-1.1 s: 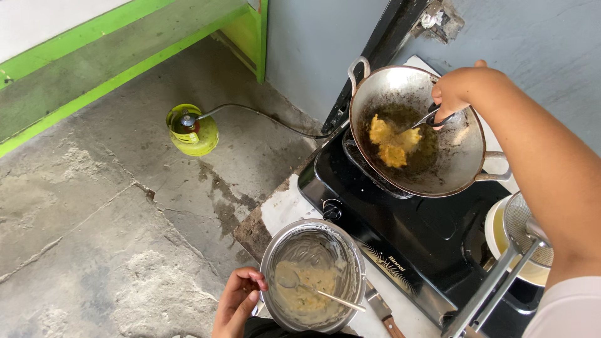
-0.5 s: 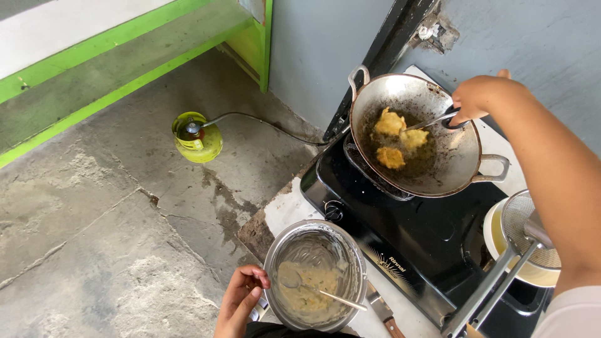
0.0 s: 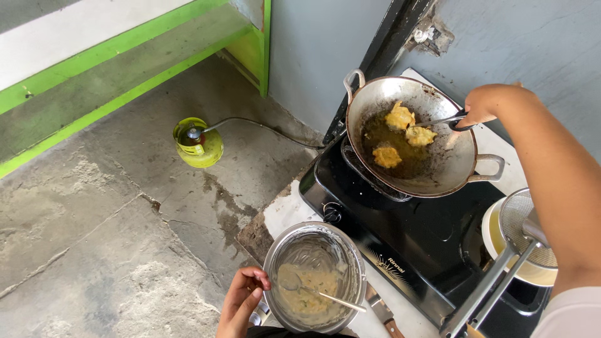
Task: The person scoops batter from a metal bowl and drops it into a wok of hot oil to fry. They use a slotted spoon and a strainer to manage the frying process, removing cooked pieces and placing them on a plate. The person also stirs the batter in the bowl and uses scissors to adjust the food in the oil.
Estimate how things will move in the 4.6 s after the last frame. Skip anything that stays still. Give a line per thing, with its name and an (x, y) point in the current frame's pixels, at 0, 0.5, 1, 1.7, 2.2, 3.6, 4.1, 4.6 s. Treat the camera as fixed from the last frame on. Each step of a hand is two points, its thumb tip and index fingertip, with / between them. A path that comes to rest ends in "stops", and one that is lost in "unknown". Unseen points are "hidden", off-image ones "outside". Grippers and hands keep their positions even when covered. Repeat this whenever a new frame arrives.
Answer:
black-handled scissors: (449, 119) (437, 119) (431, 127) (433, 131) (430, 136) (562, 258) outside outside
golden fritter: (400, 117) (395, 133) stops
golden fritter: (420, 136) (414, 142) (411, 141) (414, 170) stops
left hand: (260, 291)/(262, 275) (259, 289)/(261, 274) (261, 288)/(263, 272) (257, 289)/(260, 273) (252, 289)/(256, 273) (291, 307)/(299, 293) outside outside
right hand: (453, 133)/(471, 121) (442, 137)/(461, 120) (436, 135)/(459, 124) (436, 148)/(462, 123) (433, 148)/(457, 130) (523, 261)/(566, 247) outside outside

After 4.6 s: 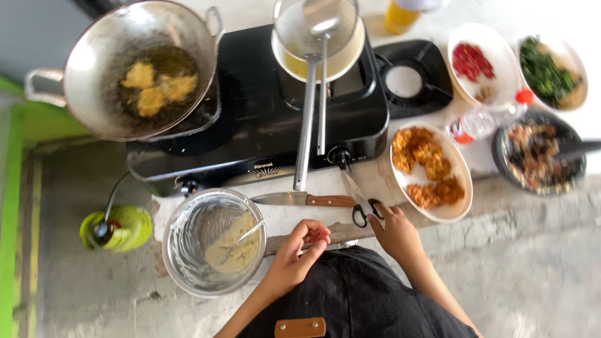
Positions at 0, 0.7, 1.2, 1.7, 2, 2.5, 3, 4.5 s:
black-handled scissors: (359, 195) (350, 176) stops
long-handled metal spatula: (324, 70) (324, 70) outside (225, 12) (225, 13) (223, 38) (214, 48) (214, 48)
long-handled mesh strainer: (313, 60) (313, 60) (313, 60) (313, 60) (313, 60) (314, 73) (310, 74) (326, 51)
left hand: (324, 246)/(326, 238) (316, 211)/(312, 203) (277, 215)/(273, 207) (251, 229)/(247, 218) (246, 230)/(242, 218) (334, 179)/(309, 155) (317, 175)/(304, 156) (332, 133)/(321, 139)
right hand: (369, 219)/(377, 205) (327, 102)/(323, 88) (362, 84)/(356, 73) (285, 20)/(285, 6) (263, 7)/outside (267, 34)/(269, 19) (287, 9)/outside (384, 10)/(376, 10)

